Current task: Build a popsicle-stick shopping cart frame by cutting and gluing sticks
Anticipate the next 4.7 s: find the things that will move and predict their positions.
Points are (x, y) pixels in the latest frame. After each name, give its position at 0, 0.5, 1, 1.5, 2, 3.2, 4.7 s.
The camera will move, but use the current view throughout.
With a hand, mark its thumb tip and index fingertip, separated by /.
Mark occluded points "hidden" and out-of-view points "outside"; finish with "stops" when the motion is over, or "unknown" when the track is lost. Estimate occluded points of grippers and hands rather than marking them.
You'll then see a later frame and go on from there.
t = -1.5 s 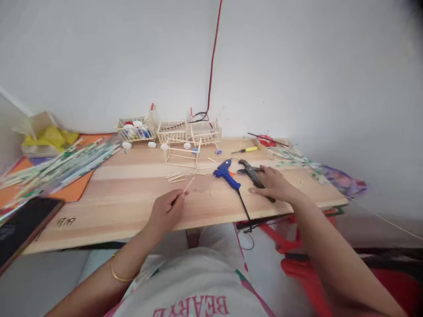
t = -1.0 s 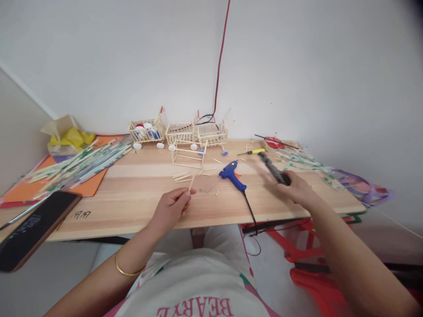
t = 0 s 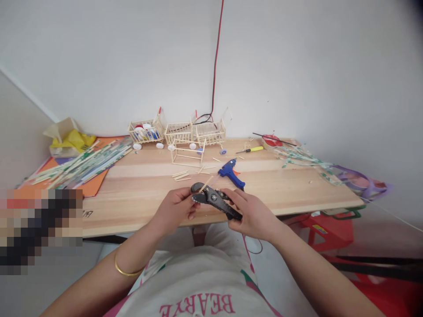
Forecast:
black cutting pliers: (215, 199) (214, 199) (211, 198) (209, 198) (206, 197) (202, 207) (202, 190)
thin wooden stick: (204, 187) (202, 186) (201, 185) (200, 184) (196, 184) (192, 192) (188, 179)
left hand: (202, 195)/(202, 201) (197, 194)/(197, 204) (194, 192)/(195, 199) (197, 191)/(195, 202) (196, 191)/(193, 200) (184, 208)/(198, 192) (187, 184)/(192, 169)
right hand: (235, 218)/(220, 191) (230, 217)/(217, 192) (226, 214)/(213, 196) (222, 216)/(213, 207) (210, 212)/(217, 215) (205, 224)/(212, 228) (204, 205)/(214, 215)

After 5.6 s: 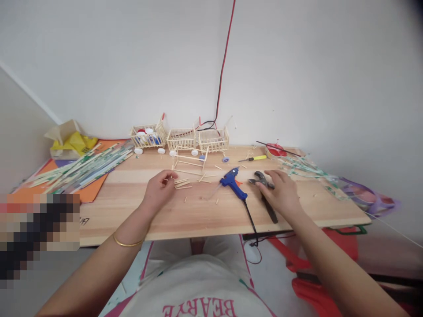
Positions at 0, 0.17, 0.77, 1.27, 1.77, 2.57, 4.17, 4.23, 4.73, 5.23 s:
open wooden stick box frame: (189, 163) (189, 163) (189, 163) (189, 163) (189, 163) (189, 163) (197, 170) (197, 170) (195, 168) (200, 176)
bunch of short cut sticks: (182, 184) (182, 184) (186, 185) (186, 183) (186, 184) (195, 184) (159, 175) stops
left hand: (173, 180)/(177, 178) (173, 182)/(179, 181) (184, 189)/(189, 183) (181, 185)/(186, 183) (179, 182)/(184, 185) (192, 190)/(195, 191) (191, 158)/(182, 145) (192, 158)/(182, 146) (189, 156)/(188, 151) (192, 161)/(192, 162)
right hand: (257, 183)/(261, 175) (220, 191)/(213, 189) (231, 176)/(227, 177) (212, 180)/(209, 172) (197, 188)/(194, 188) (202, 172)/(199, 175) (215, 171)/(212, 167) (211, 172)/(208, 168) (206, 173)/(202, 167) (215, 163)/(210, 162)

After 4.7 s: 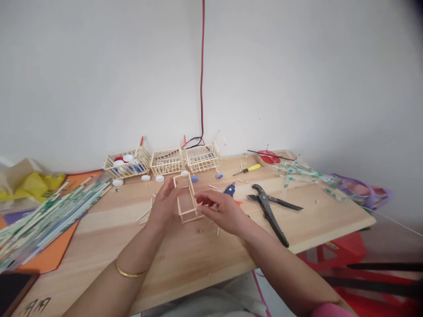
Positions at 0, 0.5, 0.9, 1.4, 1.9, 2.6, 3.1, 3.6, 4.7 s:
blue hot glue gun: (229, 191) (229, 191) (229, 191) (229, 191) (229, 191) (229, 196) (229, 200) (229, 200) (227, 203)
open wooden stick box frame: (187, 199) (195, 204) (166, 206) (172, 208) (175, 208) (191, 200) (192, 200) (193, 202) (190, 205)
left hand: (179, 185)/(176, 176) (183, 188)/(183, 189) (177, 183)/(179, 185) (184, 186)/(186, 190) (178, 189)/(180, 194) (175, 193)/(179, 186) (178, 194)/(180, 187) (176, 194)/(180, 196) (176, 194)/(178, 196)
right hand: (201, 207)/(195, 198) (210, 190)/(204, 188) (205, 191)/(201, 185) (197, 194)/(188, 190) (205, 192)/(201, 185) (215, 198)/(204, 193) (234, 199)/(238, 189) (235, 207)/(234, 195) (203, 213)/(203, 226)

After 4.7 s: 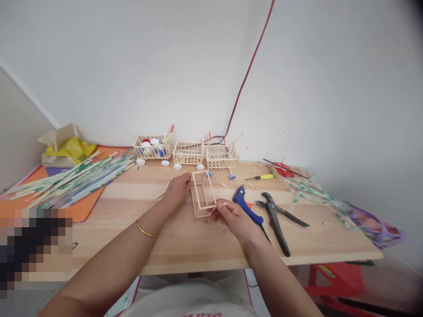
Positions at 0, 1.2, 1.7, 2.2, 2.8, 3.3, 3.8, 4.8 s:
blue hot glue gun: (241, 200) (249, 199) (247, 184) (244, 167) (243, 171) (243, 172) (240, 174) (250, 173)
left hand: (192, 182)/(193, 185) (176, 190)/(176, 194) (201, 170)/(201, 176) (208, 172)/(209, 174) (208, 172)/(202, 175) (207, 173)/(202, 176) (208, 173)/(202, 178) (214, 166)/(207, 173)
right hand: (217, 203)/(214, 216) (252, 209)/(248, 202) unknown

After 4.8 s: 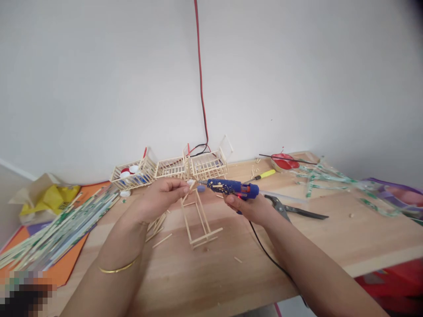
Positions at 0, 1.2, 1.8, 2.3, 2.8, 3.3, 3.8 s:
blue hot glue gun: (234, 188) (232, 190) (234, 196) (229, 198) (224, 196) (236, 185) (236, 185)
short wooden stick: (190, 189) (189, 192) (187, 181) (189, 183) (187, 181) (193, 190) (194, 191)
left hand: (192, 189)/(189, 197) (195, 189)/(194, 197) (190, 181)/(189, 187) (192, 181)/(190, 188) (189, 181)/(189, 187) (187, 189)/(186, 194) (189, 192)/(186, 197)
right hand: (225, 197)/(223, 202) (221, 198)/(215, 192) (221, 207)/(217, 197) (217, 211)/(213, 201) (215, 206)/(217, 202) (225, 193)/(222, 184) (225, 194)/(221, 183)

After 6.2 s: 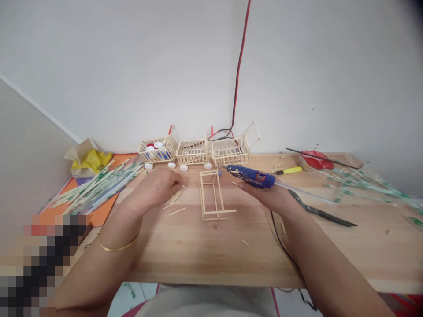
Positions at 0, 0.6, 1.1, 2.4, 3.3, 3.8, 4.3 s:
short wooden stick: (182, 187) (193, 182) (216, 207) hidden (184, 164) (184, 156) (184, 155)
left hand: (181, 185)/(180, 192) (191, 186)/(192, 188) (210, 208)/(209, 211) unknown

